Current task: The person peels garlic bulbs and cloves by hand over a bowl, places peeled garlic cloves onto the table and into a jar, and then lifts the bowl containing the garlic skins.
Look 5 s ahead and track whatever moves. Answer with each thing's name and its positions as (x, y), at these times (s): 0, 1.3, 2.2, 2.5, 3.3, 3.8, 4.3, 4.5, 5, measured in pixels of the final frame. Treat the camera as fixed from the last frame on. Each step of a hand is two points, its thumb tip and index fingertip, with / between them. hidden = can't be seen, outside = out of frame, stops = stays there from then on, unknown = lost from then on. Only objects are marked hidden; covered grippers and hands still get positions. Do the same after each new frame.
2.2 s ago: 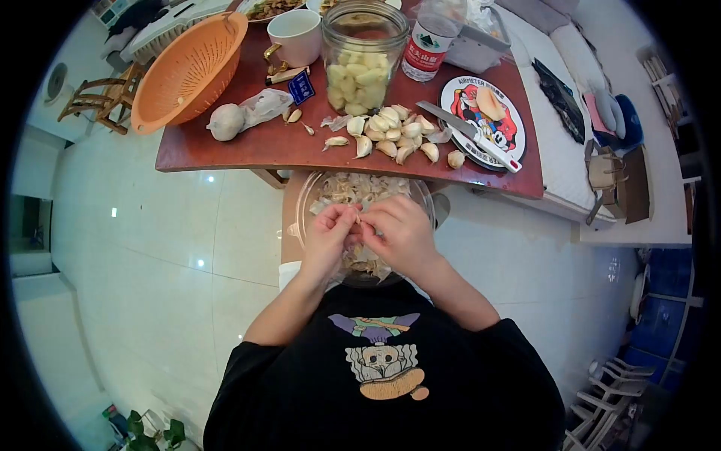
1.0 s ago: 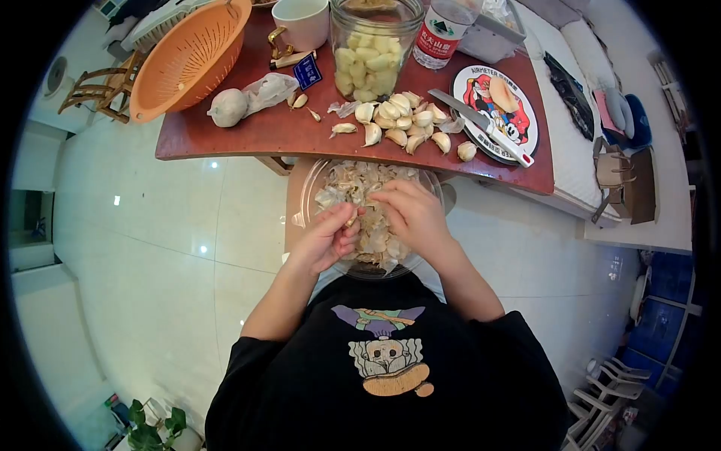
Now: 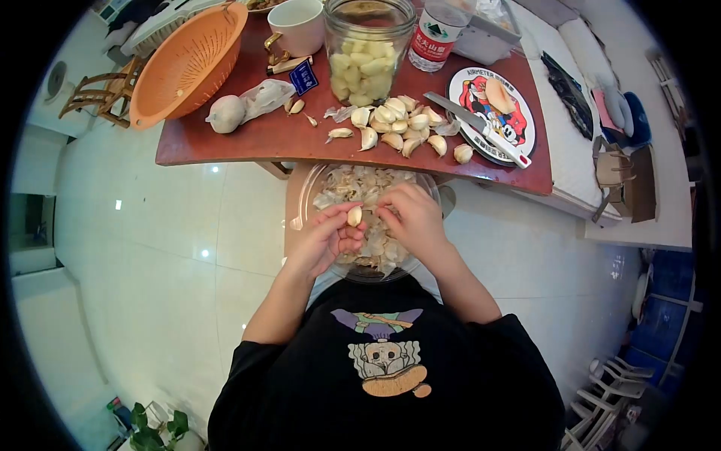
garlic clove: (355, 215) (358, 215) (363, 219) (361, 218) (353, 210) (363, 216) (341, 204) (353, 207) (367, 224)
left hand: (345, 211)/(361, 204) (364, 228)/(359, 207) (367, 228)/(355, 205) (361, 227)/(354, 216) (351, 219)/(344, 213) (362, 223)/(353, 211) (332, 204)/(332, 200) (349, 213)/(346, 202) (363, 231)/(364, 220)
right hand: (381, 214)/(383, 204) (370, 219)/(369, 214) (373, 217)/(377, 216) (373, 221)/(375, 212) (381, 204)/(386, 201) (371, 217)/(373, 217) (376, 215)/(380, 211) (382, 205)/(383, 196) (377, 227)/(378, 224)

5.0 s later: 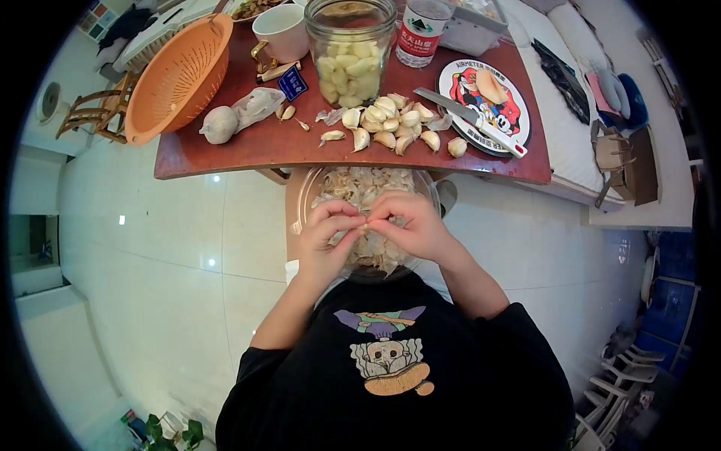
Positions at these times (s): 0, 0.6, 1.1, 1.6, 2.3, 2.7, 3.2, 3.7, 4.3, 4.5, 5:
garlic clove: (364, 224) (362, 217) (348, 215) (356, 222) (359, 226) (354, 220) (359, 225) (353, 213) (349, 210) (356, 218) (360, 214)
left hand: (361, 231)/(361, 221) (358, 227)/(354, 204) (353, 221)/(348, 207) (357, 229)/(358, 215) (356, 229)/(358, 218) (353, 223)/(353, 212) (352, 226)/(353, 215) (349, 220)/(346, 212) (345, 217)/(342, 212) (348, 223)/(350, 220) (350, 222)/(354, 222)
right hand: (374, 227)/(375, 223) (376, 211)/(377, 209) (385, 197)/(386, 195) (360, 229)/(371, 225) (368, 217)/(368, 222) (369, 213)/(368, 216) (371, 215)/(372, 218) (368, 214)/(369, 204) (363, 217)/(370, 212) (362, 219)/(367, 217) (359, 225)/(365, 225)

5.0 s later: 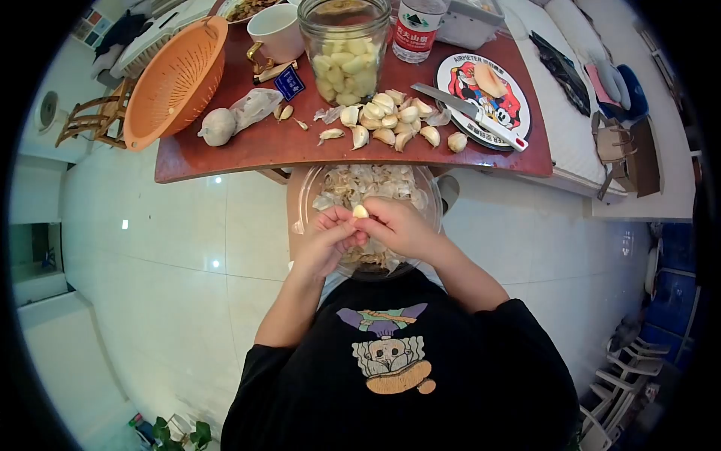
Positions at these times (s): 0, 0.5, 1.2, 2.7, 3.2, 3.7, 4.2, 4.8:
garlic clove: (360, 212) (364, 224) (359, 217) (348, 209) (358, 220) (360, 219) (358, 216) (343, 208)
left hand: (351, 220)/(355, 220) (356, 230)/(363, 228) (351, 217)/(353, 211) (341, 210)/(351, 206) (354, 221)/(360, 215) (354, 221)/(360, 217) (354, 223)/(359, 211) (333, 212)/(335, 203)
right hand: (360, 223)/(366, 223) (370, 224)/(366, 236) (367, 223)/(363, 209) (383, 206)/(383, 198) (370, 219)/(372, 212) (370, 219)/(373, 214) (373, 213)/(370, 210) (384, 210)/(382, 204)

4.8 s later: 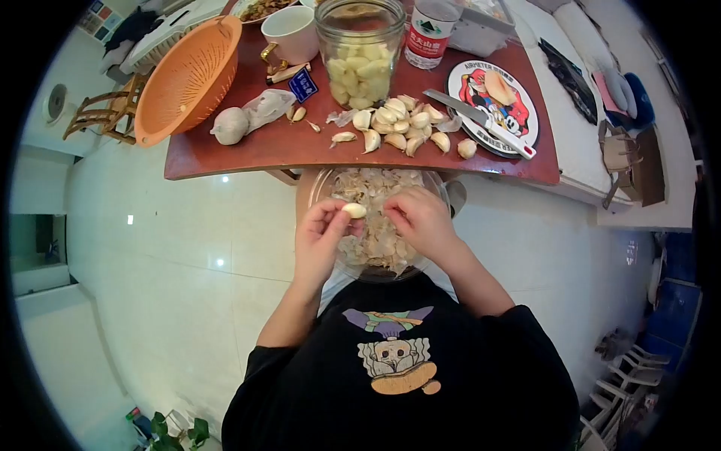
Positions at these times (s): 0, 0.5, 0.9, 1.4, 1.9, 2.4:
garlic clove: (354, 211) (336, 162) (359, 146) hidden hidden hidden
left hand: (343, 214)/(346, 205) (319, 169)/(336, 166) (342, 153)/(359, 146) (343, 31)/(331, 33) (291, 212)/(285, 199) (322, 225)/(326, 226)
right hand: (393, 213)/(392, 208) (399, 207)/(396, 202) (400, 187)/(404, 180) (429, 198)/(428, 187) unknown

